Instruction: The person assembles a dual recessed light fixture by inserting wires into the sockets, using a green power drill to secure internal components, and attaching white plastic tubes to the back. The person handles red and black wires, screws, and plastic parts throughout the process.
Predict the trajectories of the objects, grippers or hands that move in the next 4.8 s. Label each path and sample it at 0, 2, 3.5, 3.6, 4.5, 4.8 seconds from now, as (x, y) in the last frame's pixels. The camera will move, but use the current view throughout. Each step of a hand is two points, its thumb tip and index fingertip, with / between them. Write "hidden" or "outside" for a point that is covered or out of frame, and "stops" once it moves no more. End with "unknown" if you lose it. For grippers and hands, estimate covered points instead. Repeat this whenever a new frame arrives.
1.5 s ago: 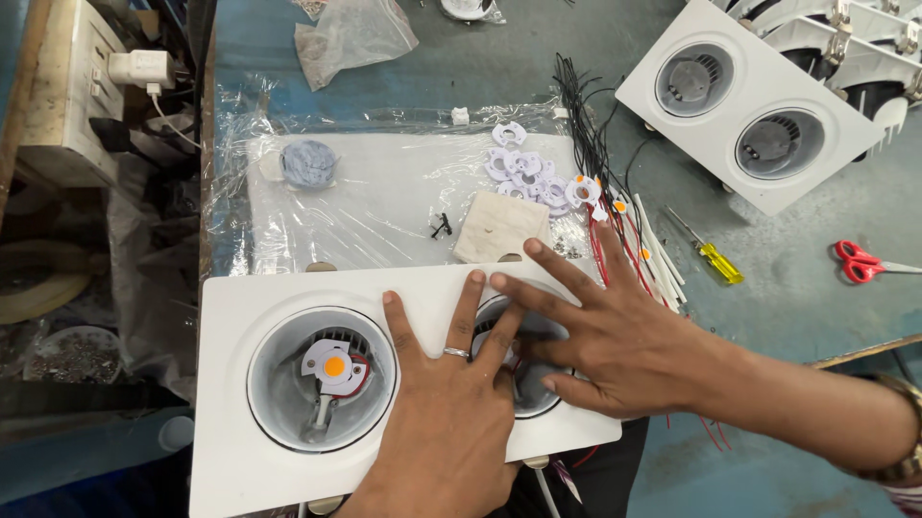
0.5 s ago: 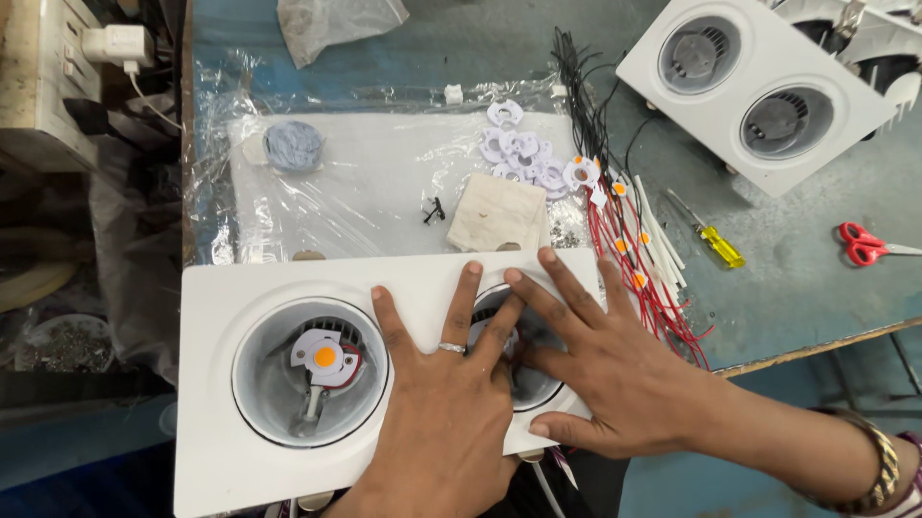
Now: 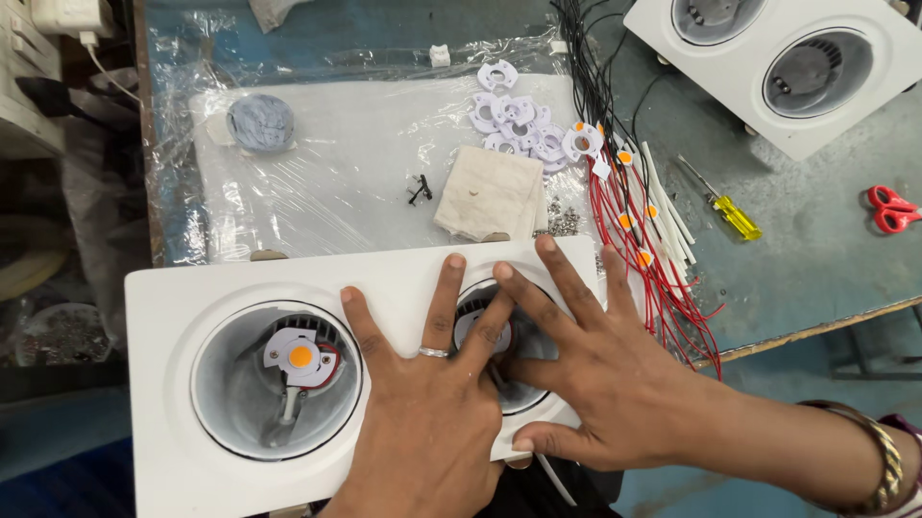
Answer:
white dual recessed light fixture: (372, 374) (359, 404) (402, 360) (404, 362) (385, 398) (385, 398)
small black plastic clip: (424, 187) (424, 187) (425, 176) (427, 176) (471, 336) (463, 329)
left hand: (495, 438)/(480, 375) (442, 420)/(435, 404) (479, 395)/(489, 387) (482, 398)/(490, 386) (451, 340)/(452, 321) (445, 336)/(448, 315)
right hand: (513, 441)/(507, 367) (522, 208)/(512, 199) (434, 180)/(395, 146) (440, 179)/(403, 141) (473, 333)/(460, 305) (478, 326)/(454, 298)

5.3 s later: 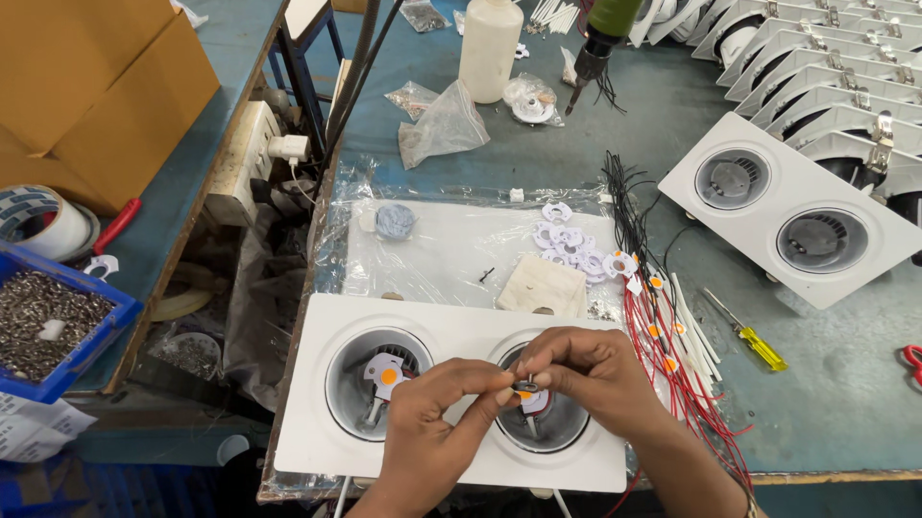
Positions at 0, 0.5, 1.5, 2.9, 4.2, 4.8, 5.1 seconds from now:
white dual recessed light fixture: (458, 391) (458, 391) (458, 391) (522, 378) (509, 385) (495, 386) (493, 384)
green power drill: (608, 23) (608, 23) (608, 23) hidden (619, 111) (547, 312) (561, 309)
left hand: (504, 394)/(507, 381) (516, 400)/(519, 385) (499, 399)/(496, 392) (438, 422)/(427, 427) (432, 420)/(427, 415) (413, 411)/(419, 412) (412, 410)/(421, 410)
right hand: (535, 377)/(531, 374) (549, 390)/(541, 380) (537, 384)/(529, 373) (643, 360)/(638, 307) (736, 40)/(675, 29) (729, 322)/(588, 274) (720, 319)/(586, 283)

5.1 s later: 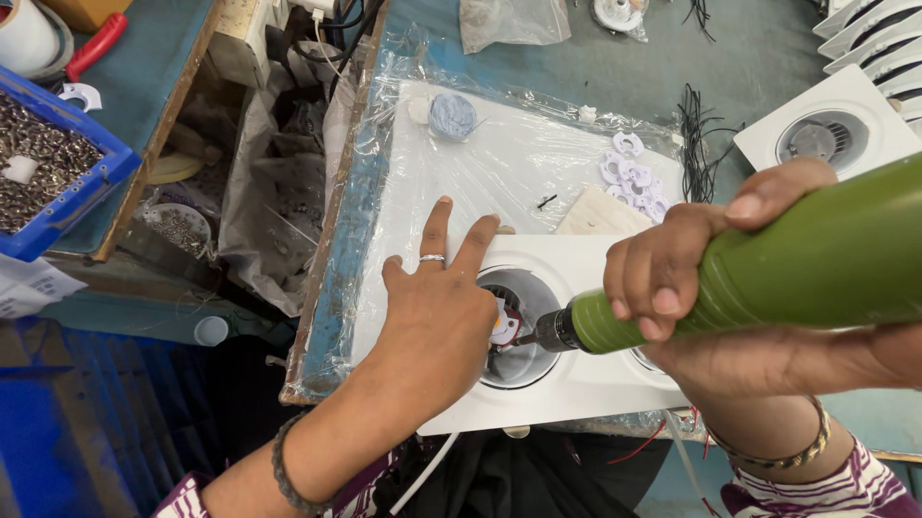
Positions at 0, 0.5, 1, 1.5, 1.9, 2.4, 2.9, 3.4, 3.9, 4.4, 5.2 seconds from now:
green power drill: (764, 268) (748, 280) (740, 282) (738, 304) (773, 252) (739, 272) (725, 274) (734, 281) (748, 313) (729, 286) (744, 316)
left hand: (455, 334)/(464, 335) (455, 338)/(463, 338) (454, 338)/(467, 335) (459, 333)/(471, 330) (466, 335)/(467, 332) (495, 472)/(445, 383) (496, 461)/(463, 374) (498, 450)/(462, 372) (503, 442)/(462, 355) (506, 424)/(465, 359) (519, 434)/(481, 373)
right hand: outside/(736, 236) outside/(705, 258) outside/(699, 262) (866, 398)/(664, 277) outside/(728, 229) outside/(692, 254) (869, 335)/(661, 251) (801, 333)/(615, 259) (749, 402)/(578, 295) (798, 389)/(603, 269) (916, 405)/(694, 281)

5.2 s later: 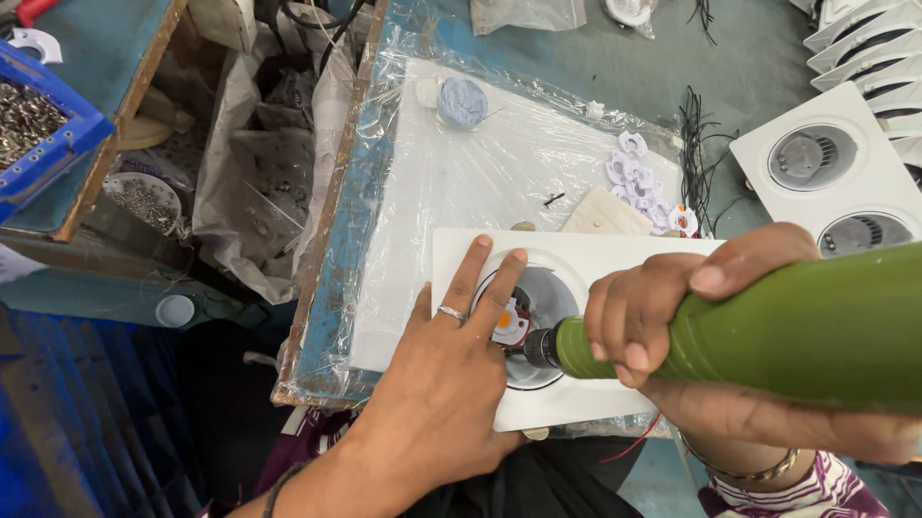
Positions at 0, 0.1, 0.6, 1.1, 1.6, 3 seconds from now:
white dual recessed light fixture: (591, 328) (590, 329) (583, 326) (585, 333) (573, 354) (452, 353)
green power drill: (756, 331) (755, 337) (735, 385) (820, 292) hidden (615, 88)
left hand: (518, 436)/(480, 373) (521, 438)/(477, 374) (522, 443)/(472, 373) (504, 441)/(457, 380) (455, 444)/(459, 405) (521, 439)/(542, 382)
right hand: outside/(709, 294) (921, 428)/(698, 309) (773, 388)/(675, 363) outside/(828, 223) (699, 318)/(696, 266) (535, 202)/(524, 178)

